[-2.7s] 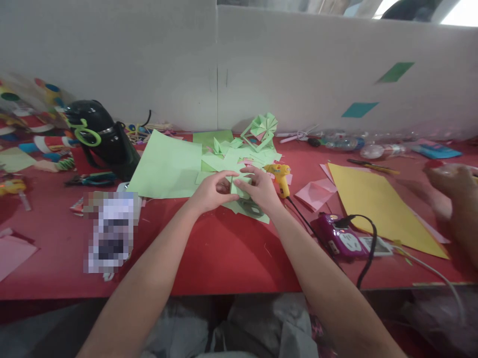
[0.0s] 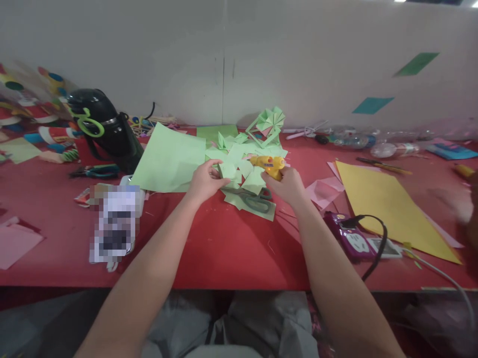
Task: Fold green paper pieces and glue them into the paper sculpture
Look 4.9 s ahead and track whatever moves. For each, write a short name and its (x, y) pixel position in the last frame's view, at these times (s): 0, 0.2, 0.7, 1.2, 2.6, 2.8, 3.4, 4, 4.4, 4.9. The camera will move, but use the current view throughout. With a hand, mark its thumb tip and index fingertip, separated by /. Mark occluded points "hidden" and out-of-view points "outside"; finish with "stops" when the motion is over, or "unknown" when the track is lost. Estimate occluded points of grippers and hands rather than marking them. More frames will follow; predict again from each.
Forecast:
yellow hot glue gun: (272, 165) (282, 166) (284, 167) stops
small folded green paper piece: (223, 141) (223, 141) (223, 141) (220, 141) (240, 171) (240, 171) (237, 174) (237, 174) hidden hidden
left hand: (230, 181)/(223, 165) (231, 182)/(225, 165) (229, 182)/(224, 166) (228, 182)/(224, 165) (233, 185)/(230, 167) (233, 186)/(230, 167) (232, 187)/(231, 168) (233, 186)/(230, 168) (233, 186)/(231, 167) (238, 191)/(237, 170)
right hand: (263, 175)/(269, 178) (272, 174)/(279, 175) (258, 144)/(252, 140) (222, 146)/(216, 144) (238, 171)/(241, 174) (238, 171)/(243, 175) (237, 175)/(243, 178) (237, 177)/(244, 174) (236, 174)/(232, 173) (232, 179)/(239, 169)

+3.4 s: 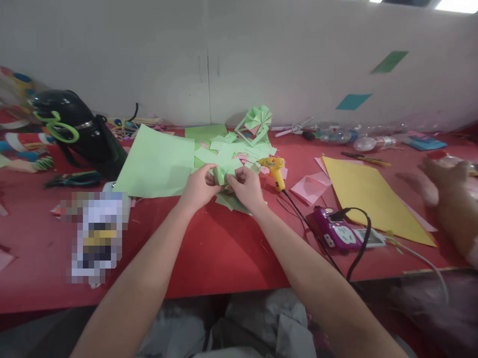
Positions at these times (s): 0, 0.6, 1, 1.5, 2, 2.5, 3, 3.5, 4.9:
stack of folded green paper: (220, 176) (220, 176) (220, 175) (226, 178) (229, 180) (231, 180) (228, 182) (229, 181) (226, 178)
left hand: (222, 187)/(220, 169) (223, 187)/(220, 169) (223, 187)/(220, 168) (229, 192)/(226, 171) (232, 192)/(230, 173) (234, 195)/(230, 165) (223, 188)/(224, 173) (226, 189)/(227, 170) (227, 190)/(224, 170)
right hand: (226, 175)/(233, 178) (227, 177)/(234, 174) (225, 175)/(221, 173) (221, 180)/(229, 170) (222, 181)/(232, 175) (226, 179)/(236, 176) (222, 187)/(222, 171) (225, 183)/(228, 181) (267, 163)/(285, 149)

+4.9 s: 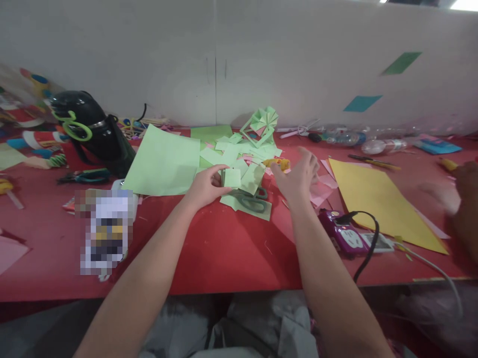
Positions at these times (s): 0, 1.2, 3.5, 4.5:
yellow hot glue gun: (279, 165) (251, 172) hidden (281, 168)
small folded green paper piece: (235, 138) (235, 138) (235, 138) (237, 124)
left hand: (232, 190)/(230, 170) (227, 187)/(223, 167) (226, 185)/(222, 169) (226, 182)/(218, 167)
right hand: (272, 164)/(291, 150) (243, 182)/(242, 182) (229, 131)/(233, 129) (232, 129)/(231, 126)

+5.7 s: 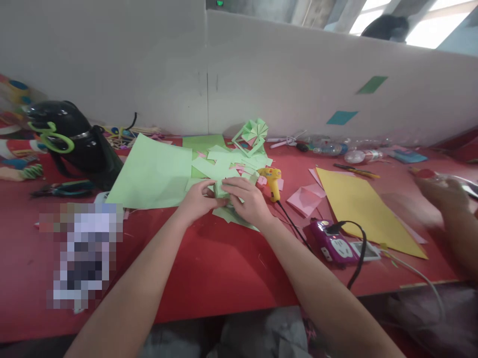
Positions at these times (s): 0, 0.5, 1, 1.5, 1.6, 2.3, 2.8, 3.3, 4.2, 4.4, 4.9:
left hand: (229, 202)/(222, 184) (226, 201)/(220, 182) (223, 189)/(224, 177) (222, 194)/(226, 186) (222, 194)/(225, 186) (220, 188)/(223, 181) (220, 187)/(225, 183) (217, 190)/(222, 187) (226, 194)/(222, 182) stops
right hand: (233, 192)/(218, 190) (231, 198)/(215, 193) (232, 191)/(226, 182) (226, 194)/(228, 186) (226, 193)/(227, 187) (232, 185)/(223, 181) (230, 187)/(221, 182) (231, 189)/(222, 186) (230, 187)/(224, 179) (223, 198)/(221, 181) (221, 205)/(222, 185)

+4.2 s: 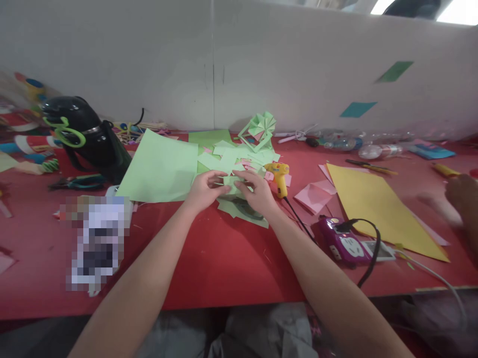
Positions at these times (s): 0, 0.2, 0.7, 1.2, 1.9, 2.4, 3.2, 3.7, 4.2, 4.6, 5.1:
stack of folded green paper: (232, 184) (231, 183) (230, 185) (232, 186) (232, 187) (233, 181) (230, 184) (227, 188) (224, 192) (221, 190) (224, 196)
left hand: (232, 188)/(228, 176) (230, 188)/(226, 177) (231, 189)/(227, 180) (236, 190)/(229, 183) (228, 197)/(226, 178) (234, 187)/(231, 176) (231, 189)/(232, 174) (237, 199)/(237, 186) (238, 204)/(237, 205) (231, 197)/(230, 197) (237, 195)/(237, 197)
right hand: (236, 182)/(230, 174) (229, 192)/(226, 176) (227, 200)/(228, 180) (227, 200)/(229, 185) (224, 204)/(226, 179) (236, 184)/(239, 180) (239, 186)/(236, 182) (235, 192)/(232, 185) (232, 195)/(225, 187) (231, 203)/(217, 181) (229, 207)/(219, 182)

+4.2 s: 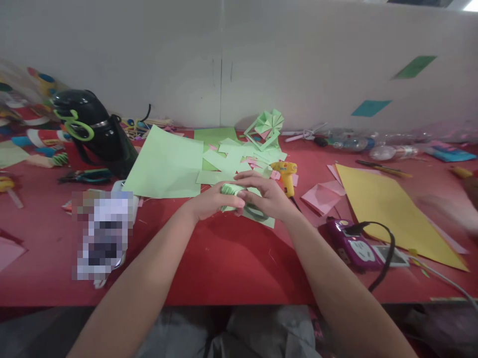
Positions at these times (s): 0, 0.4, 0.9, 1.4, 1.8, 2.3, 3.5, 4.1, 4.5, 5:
stack of folded green paper: (230, 190) (227, 188) (230, 193) (229, 190) (231, 195) (234, 188) (232, 183) (232, 176) stops
left hand: (244, 202)/(244, 203) (237, 195)/(236, 195) (243, 193)/(243, 195) (235, 200)/(235, 196) (238, 206)/(237, 207) (240, 203)/(239, 199) (236, 194)/(236, 190) (229, 181)/(229, 174) (228, 183)/(231, 177) (228, 185)/(232, 171)
right hand: (239, 193)/(231, 185) (237, 201)/(223, 178) (234, 205)/(225, 180) (230, 210)/(224, 180) (238, 198)/(232, 189) (240, 188)/(234, 184) (239, 192)/(238, 182) (237, 186)/(242, 187) (237, 186)/(235, 177) (237, 185)/(235, 173)

